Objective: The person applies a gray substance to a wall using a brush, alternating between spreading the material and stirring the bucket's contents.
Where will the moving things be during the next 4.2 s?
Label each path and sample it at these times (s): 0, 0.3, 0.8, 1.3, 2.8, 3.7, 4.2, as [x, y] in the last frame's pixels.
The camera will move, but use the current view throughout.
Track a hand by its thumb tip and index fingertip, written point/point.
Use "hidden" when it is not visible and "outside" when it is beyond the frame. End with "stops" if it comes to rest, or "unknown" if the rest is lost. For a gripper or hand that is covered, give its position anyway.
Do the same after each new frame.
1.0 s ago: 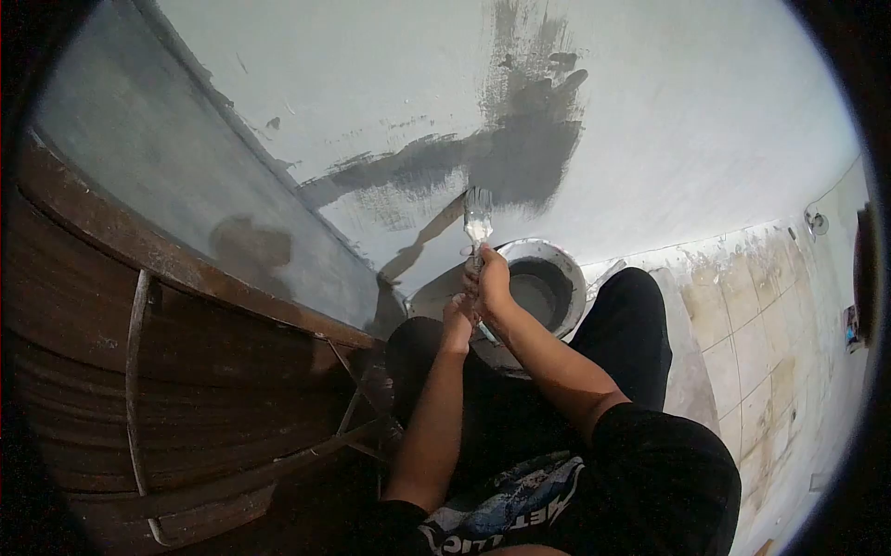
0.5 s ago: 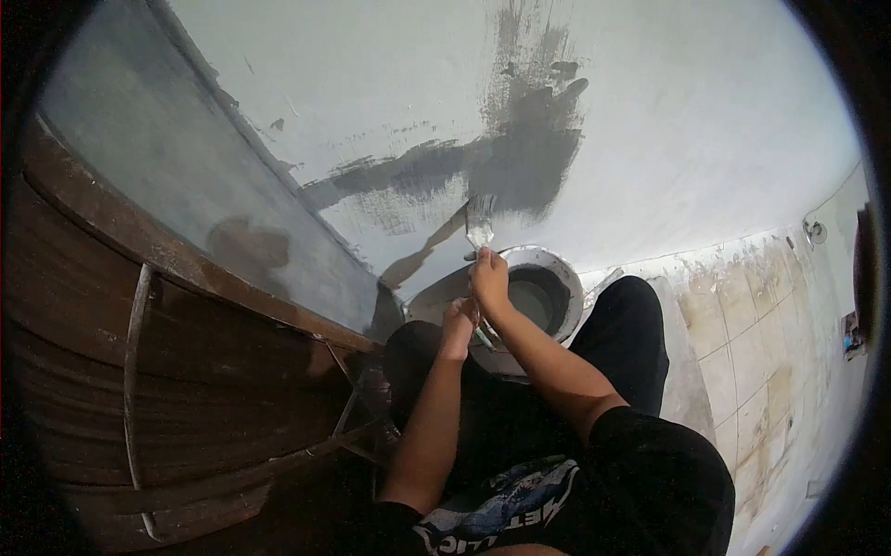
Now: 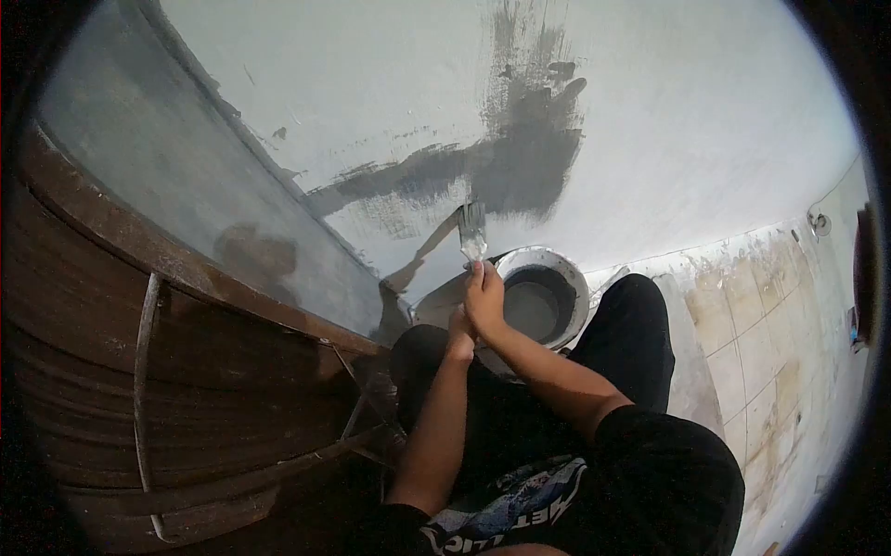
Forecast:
paintbrush: [473, 247] [472, 239] [479, 252] [475, 239] [501, 276] [526, 304] [529, 319]
left hand: [473, 298]/[480, 310] [476, 298]/[482, 310] [479, 296]/[482, 310] [479, 300]/[482, 313] [484, 308]/[483, 311] [502, 310]/[500, 317] [498, 306]/[497, 314]
right hand: [479, 264]/[472, 267] [481, 255]/[476, 259] [485, 264]/[477, 271] [484, 255]/[472, 264] [507, 285]/[505, 295] [539, 308]/[540, 305] [534, 315]/[539, 309]

